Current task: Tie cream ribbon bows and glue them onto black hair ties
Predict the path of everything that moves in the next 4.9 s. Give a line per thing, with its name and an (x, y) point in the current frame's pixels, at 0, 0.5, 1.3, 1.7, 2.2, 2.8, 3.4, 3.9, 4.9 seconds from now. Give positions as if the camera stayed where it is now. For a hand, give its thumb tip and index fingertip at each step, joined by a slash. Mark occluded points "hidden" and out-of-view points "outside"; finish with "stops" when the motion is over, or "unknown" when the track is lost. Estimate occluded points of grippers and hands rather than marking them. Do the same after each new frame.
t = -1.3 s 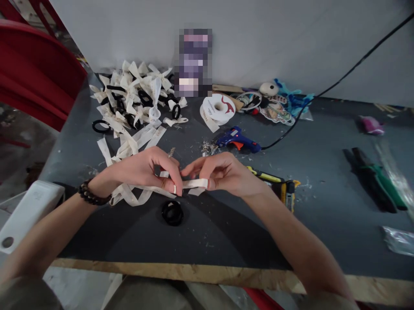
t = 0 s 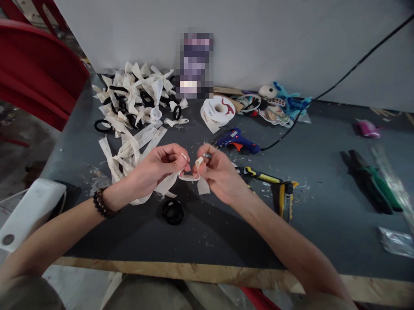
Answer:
cream ribbon strip: (190, 177) (190, 173) (190, 177) (190, 170) (184, 173) (189, 171) (190, 172) (184, 167) (182, 170)
left hand: (192, 159)/(187, 165) (185, 156)/(182, 161) (194, 165)/(189, 168) (195, 172)/(192, 162) (194, 175)/(184, 171) (195, 178)/(182, 173) (195, 174)/(186, 171) (194, 169)/(185, 167) (188, 172)/(177, 172)
right hand: (196, 165)/(204, 162) (203, 160)/(203, 162) (197, 162)/(198, 160) (187, 169)/(202, 159) (182, 175)/(189, 166) (192, 161)/(194, 164) (190, 162)/(190, 163) (188, 165)/(187, 168) (185, 166)/(186, 167)

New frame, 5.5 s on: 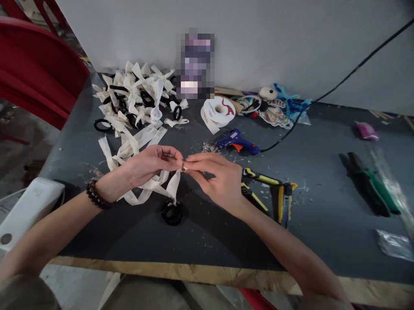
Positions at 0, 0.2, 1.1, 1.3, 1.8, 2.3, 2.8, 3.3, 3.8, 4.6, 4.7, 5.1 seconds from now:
cream ribbon strip: (182, 168) (187, 161) (193, 155) (194, 157) (193, 157) (188, 164) (186, 158) (184, 164) (192, 178) (187, 164) (187, 165) (189, 167)
left hand: (186, 167)/(181, 164) (185, 163)/(184, 160) (184, 153)/(179, 159) (185, 154)/(179, 160) (189, 152)/(187, 150) (194, 161)/(189, 167) (190, 159)/(187, 156) (190, 169)/(189, 169) (196, 178)/(194, 182) (193, 165)/(189, 165) (194, 166)/(189, 166) (195, 168)/(190, 170)
right hand: (187, 168)/(182, 171) (190, 162)/(188, 164) (208, 150)/(205, 157) (207, 149)/(206, 158) (202, 151)/(204, 159) (196, 155)/(196, 160) (192, 158)/(196, 146) (190, 161)/(189, 148) (188, 160)/(189, 166) (189, 162)/(191, 157) (190, 162)/(191, 155) (192, 160)/(202, 151)

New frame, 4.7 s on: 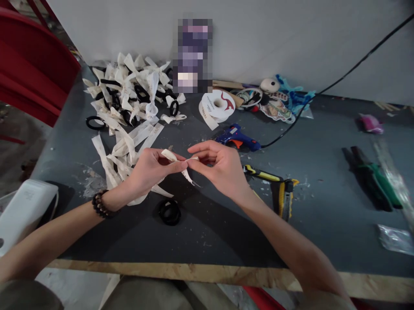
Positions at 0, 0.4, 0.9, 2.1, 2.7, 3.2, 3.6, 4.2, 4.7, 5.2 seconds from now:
left hand: (191, 165)/(186, 165) (192, 167)/(187, 169) (189, 160)/(185, 164) (190, 172)/(182, 172) (188, 172)/(175, 164) (191, 171)/(176, 161) (188, 162)/(178, 166) (191, 168)/(182, 172) (189, 172)/(183, 172) (179, 161)/(184, 163)
right hand: (187, 161)/(188, 153) (189, 158)/(200, 149) (189, 158)/(187, 155) (189, 165)/(180, 155) (189, 164)/(186, 167) (187, 164)/(191, 172) (185, 163)/(192, 171) (187, 167)/(189, 167) (181, 166)/(187, 167) (184, 160)/(187, 163)

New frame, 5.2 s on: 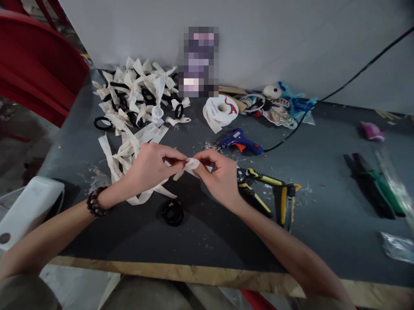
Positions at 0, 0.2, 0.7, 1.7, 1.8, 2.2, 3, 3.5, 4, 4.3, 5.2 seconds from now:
left hand: (184, 162)/(189, 164) (187, 162)/(190, 157) (185, 159)/(172, 153) (184, 158)/(170, 152) (184, 157)/(169, 151) (186, 159)/(168, 161) (188, 159)/(192, 159) (191, 164)/(182, 165) (190, 163)/(182, 153) (176, 162)/(184, 150) (190, 165)/(188, 151)

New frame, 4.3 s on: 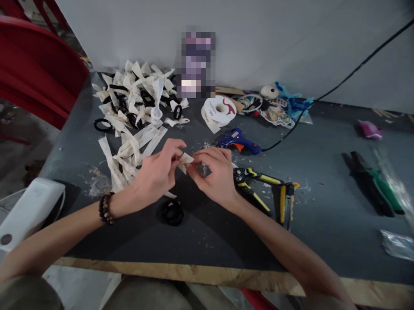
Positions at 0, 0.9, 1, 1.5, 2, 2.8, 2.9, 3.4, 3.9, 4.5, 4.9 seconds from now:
cream ribbon strip: (185, 161) (188, 162) (188, 162) (188, 163) (188, 167) (190, 162) (188, 163) (189, 165) (186, 165) (174, 167) (188, 162)
left hand: (175, 162)/(183, 151) (189, 165)/(186, 151) (189, 166)/(188, 155) (189, 163)/(187, 163) (186, 167)/(186, 168) (191, 162)/(191, 163) (189, 162)/(189, 165) (194, 166)/(188, 168) (185, 155)/(185, 163) (204, 210)/(224, 198) (183, 158)/(181, 158)
right hand: (189, 163)/(192, 167) (189, 161)/(190, 165) (190, 160)/(189, 165) (192, 159)/(192, 164) (190, 159)/(191, 163) (188, 164)/(192, 156) (188, 165)/(191, 158) (186, 167)/(190, 151) (187, 164)/(191, 151) (176, 170)/(177, 163) (185, 163)/(190, 151)

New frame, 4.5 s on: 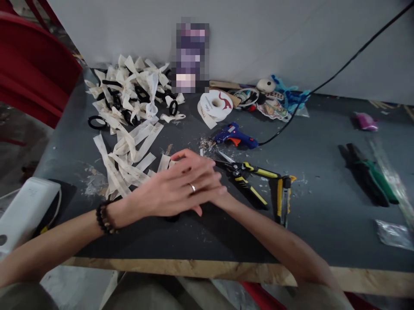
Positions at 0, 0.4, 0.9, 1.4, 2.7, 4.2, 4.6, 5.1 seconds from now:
cream ribbon strip: (169, 164) (182, 158) (180, 163) (179, 158) (183, 157) stops
left hand: (200, 205)/(219, 193) (177, 154)/(176, 154) (186, 162)/(179, 166) (174, 157)/(175, 154) (178, 155)/(183, 157) (188, 163)/(184, 161) (186, 161)/(182, 163) (183, 160)/(177, 160)
right hand: (171, 167)/(172, 160) (180, 159)/(184, 147) (175, 166)/(181, 149) (177, 163)/(182, 151) (181, 157)/(189, 142) (187, 154)/(192, 142) (183, 160)/(188, 144) (183, 160)/(189, 146)

